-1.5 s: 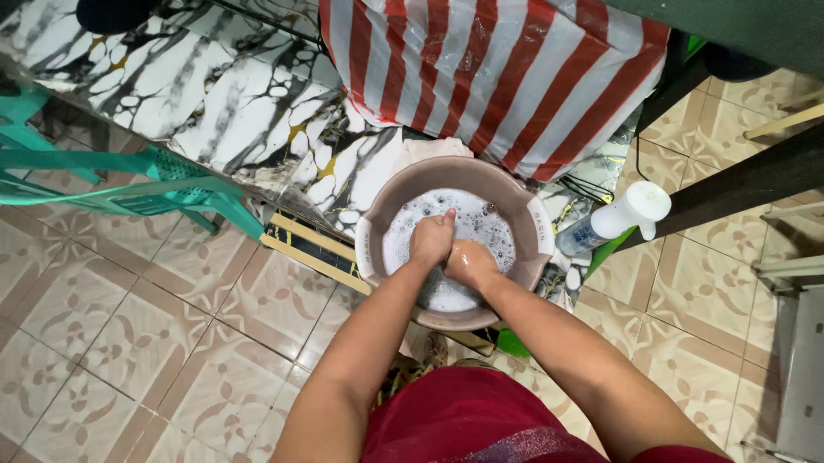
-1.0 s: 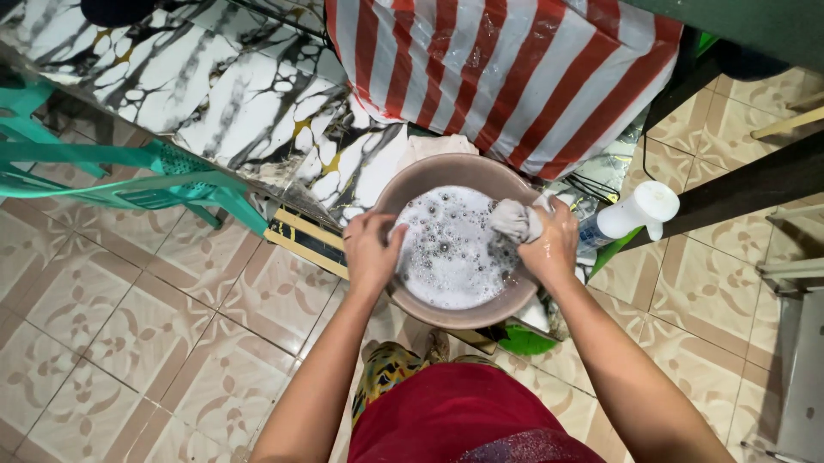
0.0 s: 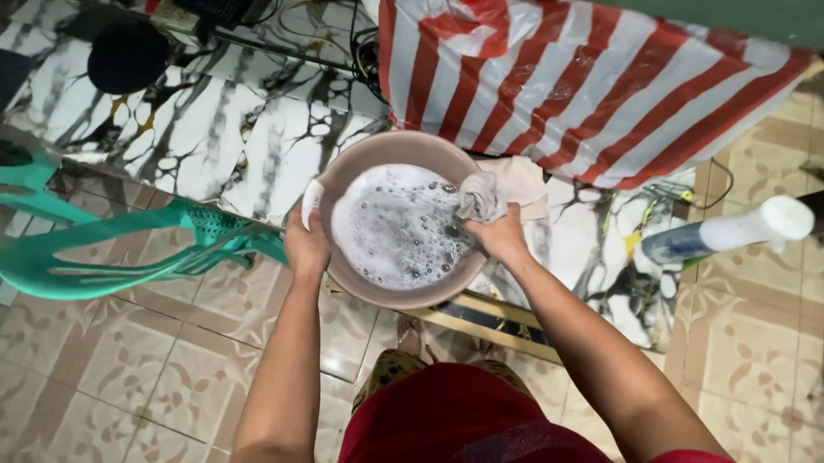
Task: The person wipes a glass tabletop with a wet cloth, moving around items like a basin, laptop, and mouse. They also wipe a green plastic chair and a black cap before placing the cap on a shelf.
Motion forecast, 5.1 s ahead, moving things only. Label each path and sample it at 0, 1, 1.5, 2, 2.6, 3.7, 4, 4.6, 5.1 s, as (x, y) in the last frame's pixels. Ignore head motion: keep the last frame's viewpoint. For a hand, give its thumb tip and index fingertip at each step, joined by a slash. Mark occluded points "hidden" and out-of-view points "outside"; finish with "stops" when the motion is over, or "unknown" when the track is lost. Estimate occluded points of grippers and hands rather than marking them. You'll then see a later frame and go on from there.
brown plastic basin: (399, 219) (352, 191) (329, 181) stops
wet grey cloth: (480, 198) (544, 198) (584, 255) (541, 289) (517, 235) (406, 266) (485, 285) (497, 281) (565, 302)
folded beige cloth: (518, 184) (518, 184) (472, 218) (421, 217) (383, 329) (396, 314) (416, 286) (484, 220) (503, 199)
white and blue spray bottle: (724, 233) (724, 233) (724, 233) (724, 233) (724, 233) (724, 233) (724, 233) (724, 233) (731, 165)
left hand: (315, 210)/(304, 203) (427, 235)/(430, 216) (453, 206)/(464, 183) (410, 243)/(410, 227) (366, 347)/(375, 353) (379, 338)/(381, 345) (388, 315)/(389, 320) (427, 236)/(440, 228) (623, 253)/(610, 204)
right hand: (467, 224)/(485, 198) (511, 211)/(520, 207) (552, 268)/(576, 258) (518, 260)/(542, 245) (508, 231)/(528, 218) (398, 285)/(392, 268) (486, 287)/(479, 273) (495, 297)/(498, 276) (529, 308)/(557, 286)

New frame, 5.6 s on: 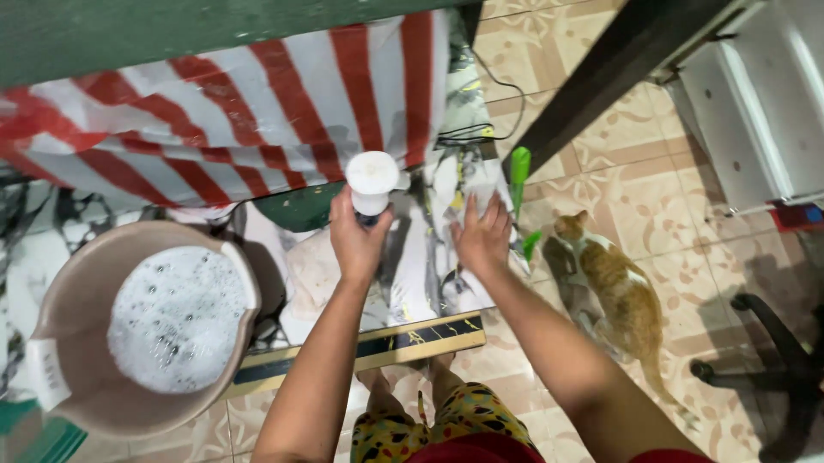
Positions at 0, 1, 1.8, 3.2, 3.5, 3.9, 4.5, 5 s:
wet grey cloth: (484, 206) (443, 192) (457, 281) (469, 189) (494, 216) (494, 208) (435, 206) (480, 250)
folded beige cloth: (315, 273) (315, 273) (315, 273) (315, 273) (315, 273) (315, 273) (362, 341) (351, 335)
white and blue spray bottle: (371, 190) (346, 177) (452, 133) (454, 169) (454, 131) (500, 166) stops
left hand: (390, 210)/(352, 184) (387, 210)/(356, 179) (469, 169)/(437, 137) (460, 197)/(440, 166) (469, 166)/(441, 136) (437, 237)/(416, 218) (379, 324)/(349, 305) (363, 304)/(340, 301)
right hand: (452, 226)/(473, 193) (436, 226)/(426, 200) (462, 292)/(439, 274) (480, 211)/(455, 196) (488, 230)/(497, 196) (460, 228)/(465, 201) (405, 228)/(411, 188) (445, 266)/(455, 232)

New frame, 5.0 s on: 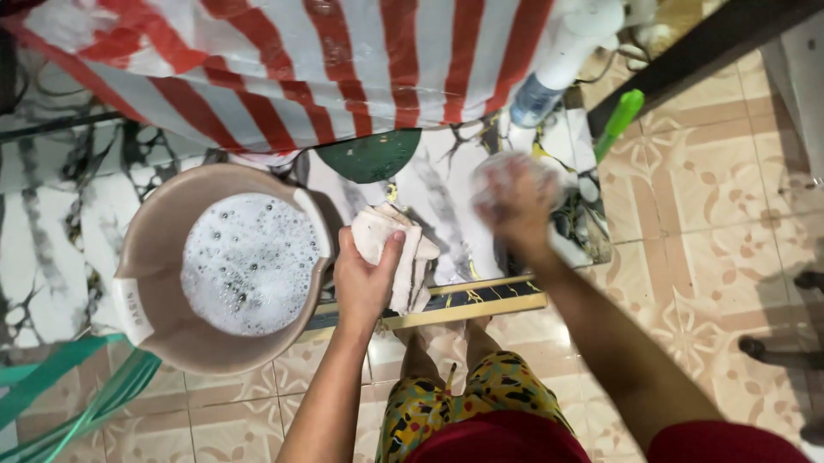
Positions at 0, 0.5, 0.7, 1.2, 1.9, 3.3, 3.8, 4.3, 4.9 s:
brown plastic basin: (221, 268) (221, 268) (221, 268) (221, 268) (281, 260) (168, 210) (123, 216) (88, 239) (79, 243)
wet grey cloth: (515, 185) (517, 219) (519, 179) (575, 200) (451, 158) (342, 143) (306, 179) (275, 257) (387, 201)
folded beige cloth: (394, 253) (424, 232) (442, 216) (518, 174) (532, 122) stops
left hand: (399, 234)/(373, 234) (427, 207)/(393, 204) (442, 191)/(411, 184) (506, 160)/(498, 150) (378, 268)/(364, 258) (172, 287)/(165, 290) (154, 285)/(155, 293) (171, 307)/(193, 299) (198, 277)/(213, 270)
right hand: (477, 205)/(489, 166) (487, 247)/(489, 212) (500, 199)/(505, 170) (529, 235)/(542, 210) (433, 180)/(437, 145) (324, 172)/(324, 137) (295, 209)/(287, 178) (282, 262)/(259, 243) (372, 226)/(369, 192)

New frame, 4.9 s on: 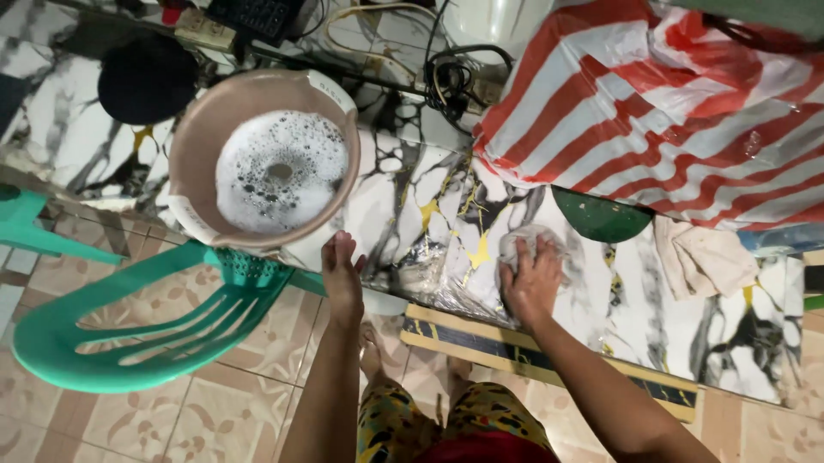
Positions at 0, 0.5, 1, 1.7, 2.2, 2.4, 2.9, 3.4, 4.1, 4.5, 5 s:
brown plastic basin: (264, 158) (226, 118) (202, 75) stops
wet grey cloth: (532, 253) (357, 226) (444, 172) (317, 179) (338, 181) (344, 168) (355, 154) (359, 155) (362, 148) stops
coiled black cable bundle: (455, 81) (455, 81) (455, 81) (455, 81) (455, 81) (455, 81) (443, 63) (429, 49) (432, 41) (437, 48) (429, 41)
left hand: (340, 237)/(344, 237) (268, 192)/(280, 191) (276, 173)/(294, 173) (295, 159)/(308, 163) (346, 165)/(343, 161) (345, 149)/(342, 146) (358, 132)/(353, 130) (359, 132)/(352, 133) stops
right hand: (503, 267)/(520, 238) (342, 254)/(343, 222) (432, 166)/(447, 144) (306, 199)/(308, 169) (454, 104)/(470, 107) (436, 126)/(458, 102) (408, 81)/(421, 57) (420, 47)/(424, 52) (425, 82)/(429, 67) (430, 93)/(430, 85) (443, 50)/(449, 50)

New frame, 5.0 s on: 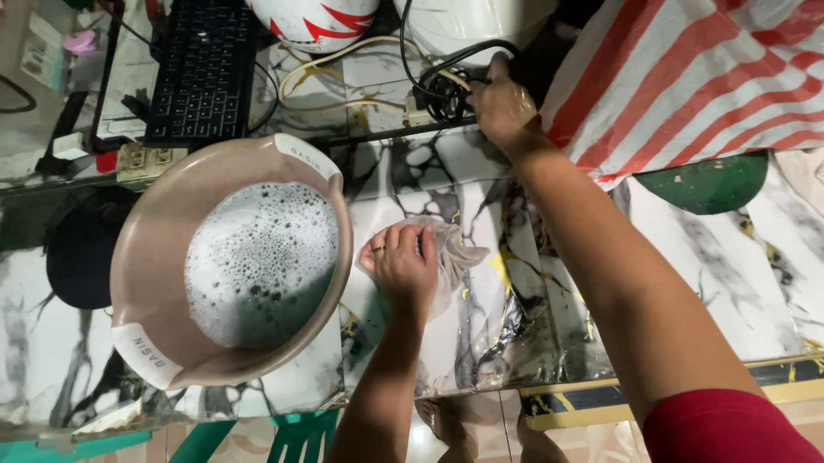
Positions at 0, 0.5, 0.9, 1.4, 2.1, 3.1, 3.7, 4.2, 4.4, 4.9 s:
brown plastic basin: (230, 260) (230, 260) (224, 262) (188, 251) (235, 249) (235, 249) (235, 249) (253, 261) (266, 266) (357, 275)
wet grey cloth: (445, 255) (434, 263) (468, 180) (363, 186) (386, 419) (505, 339) (388, 429) (406, 362) (392, 414) (522, 375)
coiled black cable bundle: (447, 91) (488, 103) stops
left hand: (427, 229)/(419, 233) (415, 234)/(409, 226) (338, 292)/(350, 258) (266, 311)/(293, 283) (338, 313)/(363, 306) (336, 355)/(359, 338) (339, 342)/(354, 325) (290, 348)/(281, 351) (314, 346)/(288, 348) (407, 368)/(395, 356)
right hand: (470, 94)/(472, 90) (435, 208)/(432, 200) (456, 192)/(464, 179) (347, 197)/(340, 167) (383, 416)/(357, 409) (521, 336)/(509, 307) (399, 444)/(370, 437) (416, 385)/(388, 363) (406, 446)/(386, 436) (535, 406)/(514, 381)

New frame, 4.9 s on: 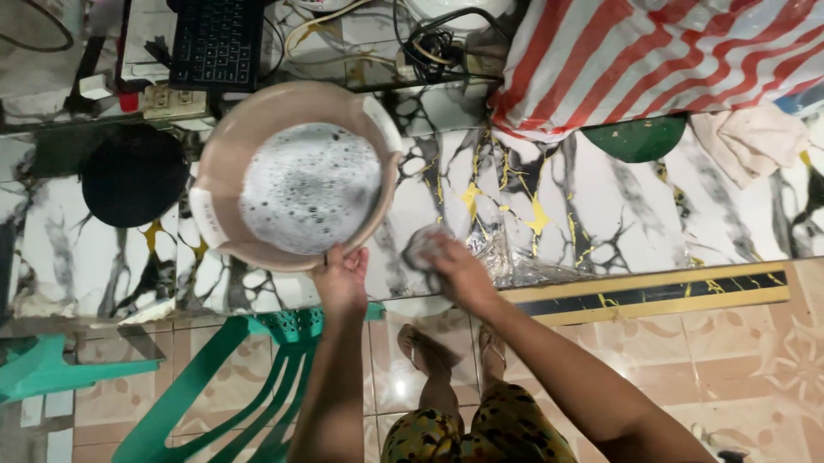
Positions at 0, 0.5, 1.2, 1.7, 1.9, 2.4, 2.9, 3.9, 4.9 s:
brown plastic basin: (296, 175) (381, 175) (400, 181) (409, 187) (406, 182) (413, 182) (408, 179) (432, 181) (448, 187)
wet grey cloth: (429, 248) (544, 214) (550, 216) (584, 197) (559, 218) (598, 197) (528, 245) (582, 215) (661, 222)
left hand: (336, 247)/(328, 244) (409, 257)/(415, 259) (428, 264)/(432, 266) (430, 269)/(426, 271) (430, 266)/(431, 268) (434, 267)/(428, 264) (429, 265)/(432, 262) (441, 265)/(440, 265) (465, 274)/(468, 273)
right hand: (439, 274)/(421, 251) (535, 230)/(532, 204) (545, 227)/(538, 214) (576, 208)/(567, 202) (567, 235)/(550, 222) (591, 210)/(577, 193) (544, 256)/(525, 242) (581, 224)/(570, 215) (648, 236)/(653, 212)

